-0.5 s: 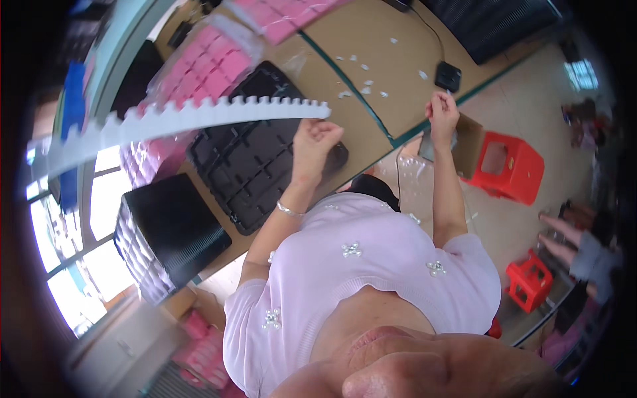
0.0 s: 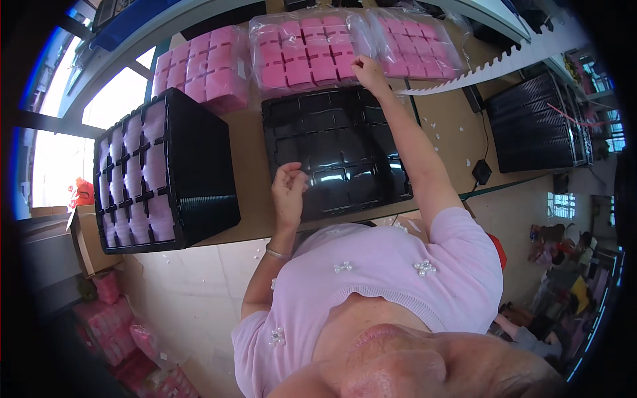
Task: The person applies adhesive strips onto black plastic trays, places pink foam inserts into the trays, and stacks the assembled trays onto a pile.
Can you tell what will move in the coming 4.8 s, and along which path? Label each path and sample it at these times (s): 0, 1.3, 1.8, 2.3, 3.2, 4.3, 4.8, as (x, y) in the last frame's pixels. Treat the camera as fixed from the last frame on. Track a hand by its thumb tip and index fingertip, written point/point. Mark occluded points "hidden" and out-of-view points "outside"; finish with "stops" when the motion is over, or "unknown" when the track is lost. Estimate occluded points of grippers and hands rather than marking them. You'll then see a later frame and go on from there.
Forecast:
pink foam insert sheet: (307, 50) (302, 50) (301, 49) (322, 100) (333, 146) stops
left hand: (302, 174)/(301, 167) (278, 111)/(281, 110) (259, 60)/(263, 67) (274, 129)/(277, 132) (292, 195)/(294, 197) (273, 134)/(278, 116) (276, 126)/(279, 113)
right hand: (349, 68)/(350, 67) (344, 27)/(341, 30) (350, 39)/(351, 41) (385, 105)/(387, 108) (398, 166)/(398, 167) (383, 112)/(368, 102) (383, 111)/(370, 103)

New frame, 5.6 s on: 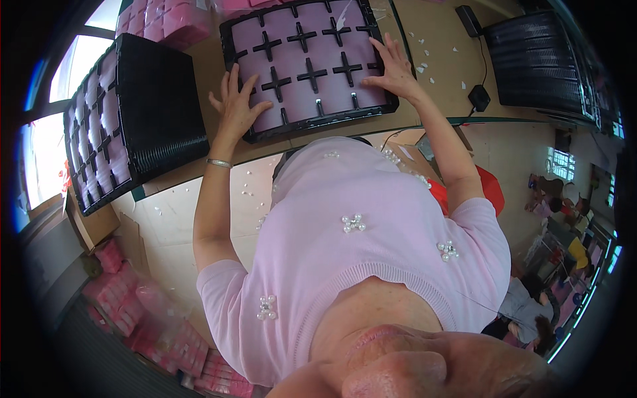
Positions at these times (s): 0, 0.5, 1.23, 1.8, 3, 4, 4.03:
white notched adhesive strip: (344, 12) (344, 12) (344, 12) (344, 12) (344, 12) outside outside
pink foam insert sheet: (306, 60) (309, 61) (300, 57) (121, 148) (97, 135) (96, 122) (96, 122)
black plastic tray: (308, 64) (308, 64) (296, 59) (134, 137) (102, 132) (99, 121) (99, 121)
left hand: (263, 104)/(254, 77) (264, 106)/(241, 67) (203, 84)/(209, 72) (80, 175)/(84, 172) (73, 166)/(74, 167) (353, 39)/(347, 44) (354, 41)/(347, 46)
right hand: (364, 82)/(372, 42) (372, 80)/(385, 39) (381, 45)/(388, 51) (228, 73)/(226, 74) (106, 120)/(139, 103) (379, 65)/(375, 66) (374, 61)/(371, 62)

